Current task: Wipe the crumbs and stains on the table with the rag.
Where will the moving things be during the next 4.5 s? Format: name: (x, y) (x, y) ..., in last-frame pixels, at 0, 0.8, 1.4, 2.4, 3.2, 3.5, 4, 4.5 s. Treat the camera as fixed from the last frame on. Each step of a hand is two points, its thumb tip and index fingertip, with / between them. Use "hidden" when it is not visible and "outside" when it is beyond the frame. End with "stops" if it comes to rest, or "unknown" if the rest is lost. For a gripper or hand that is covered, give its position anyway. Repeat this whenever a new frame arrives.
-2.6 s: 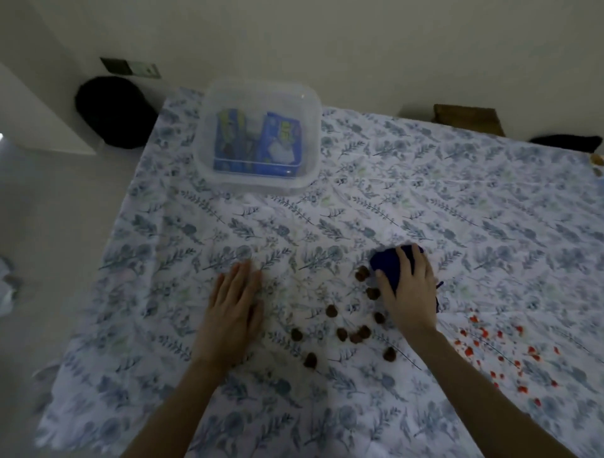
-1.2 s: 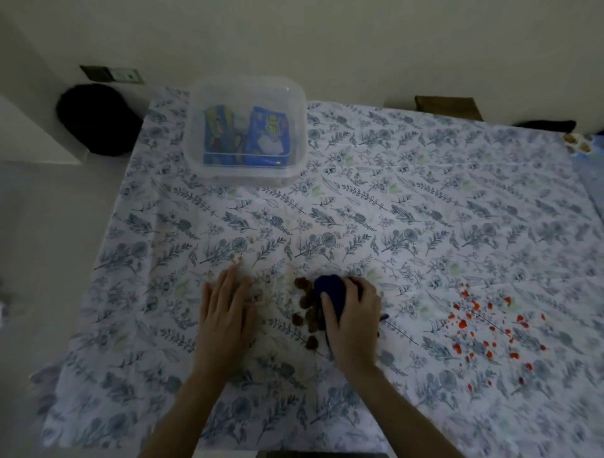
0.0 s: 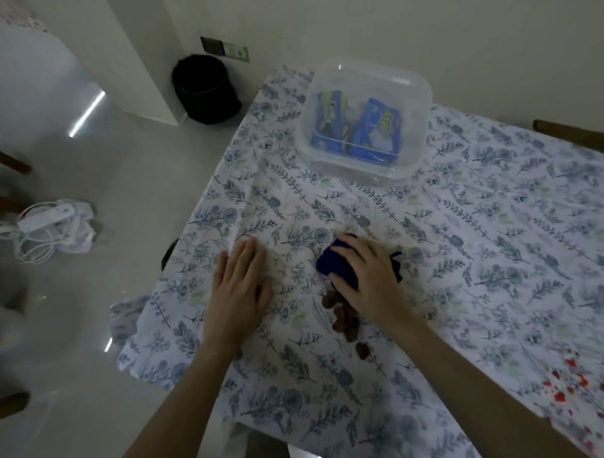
dark blue rag: (354, 264) (415, 395) (356, 326) (322, 251) (298, 259) (281, 311) (245, 262) (271, 286)
pile of brown crumbs: (344, 319) (343, 323) (324, 301) (242, 266) (242, 266) (242, 266) (215, 250) (210, 249)
left hand: (267, 279)/(259, 247) (237, 281)/(245, 254) (229, 275)/(236, 249) (193, 276)/(196, 248) (187, 279)/(191, 248) (181, 292)/(187, 260) (181, 293)/(186, 261) (177, 303)/(173, 270)
right hand: (331, 272)/(334, 248) (390, 385)/(442, 365) (338, 306)/(380, 300) (314, 238)/(326, 221) (286, 241)/(304, 227) (266, 296)/(298, 279) (228, 242)/(258, 231) (257, 284)/(282, 255)

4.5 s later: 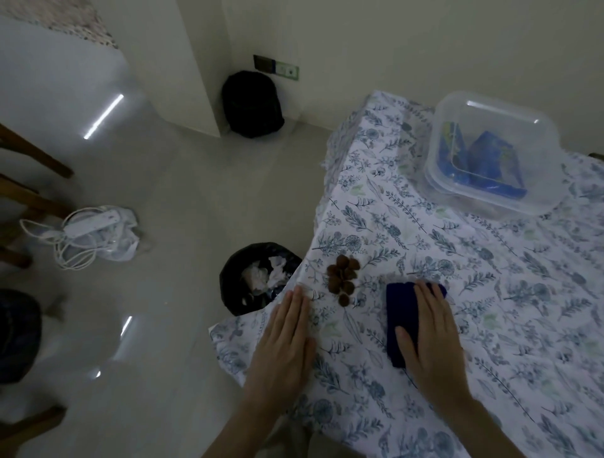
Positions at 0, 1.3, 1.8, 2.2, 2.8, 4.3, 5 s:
dark blue rag: (412, 321) (385, 286) (397, 335) (521, 400) outside outside outside
left hand: (312, 334)/(303, 297) (310, 333)/(302, 298) (326, 331)/(326, 295) (469, 375)/(453, 345) (542, 379)/(521, 344) outside outside
right hand: (400, 318)/(417, 287) (359, 288)/(392, 261) (382, 358)/(385, 314) (527, 402)/(531, 365) outside outside outside

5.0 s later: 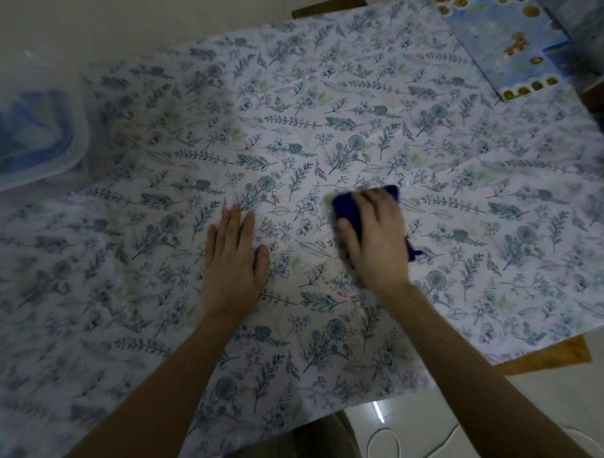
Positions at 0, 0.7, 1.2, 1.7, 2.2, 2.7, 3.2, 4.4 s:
dark blue rag: (368, 223) (433, 227) (355, 285) (376, 206) (422, 265) (310, 255) (475, 261) (308, 246)
right hand: (345, 216)/(358, 196) (418, 213)/(432, 201) (337, 306)/(335, 274) (358, 189)/(371, 178) (407, 269)/(410, 245) (284, 268)/(293, 244) (462, 248)/(477, 236) (282, 261)/(285, 238)

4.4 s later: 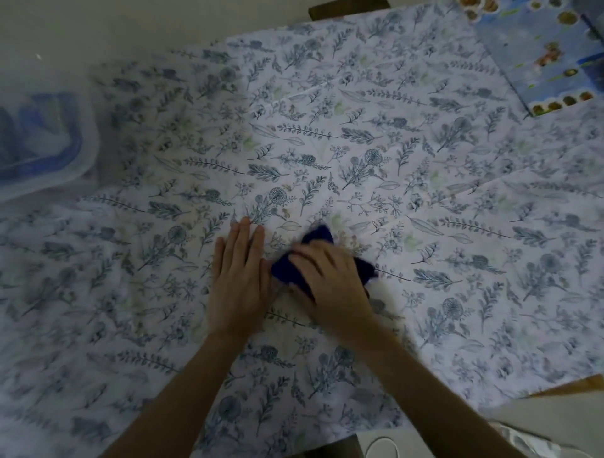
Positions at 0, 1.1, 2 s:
dark blue rag: (319, 264) (426, 343) (377, 343)
right hand: (291, 280)/(295, 255) (407, 346)/(415, 316) (360, 362)/(362, 326)

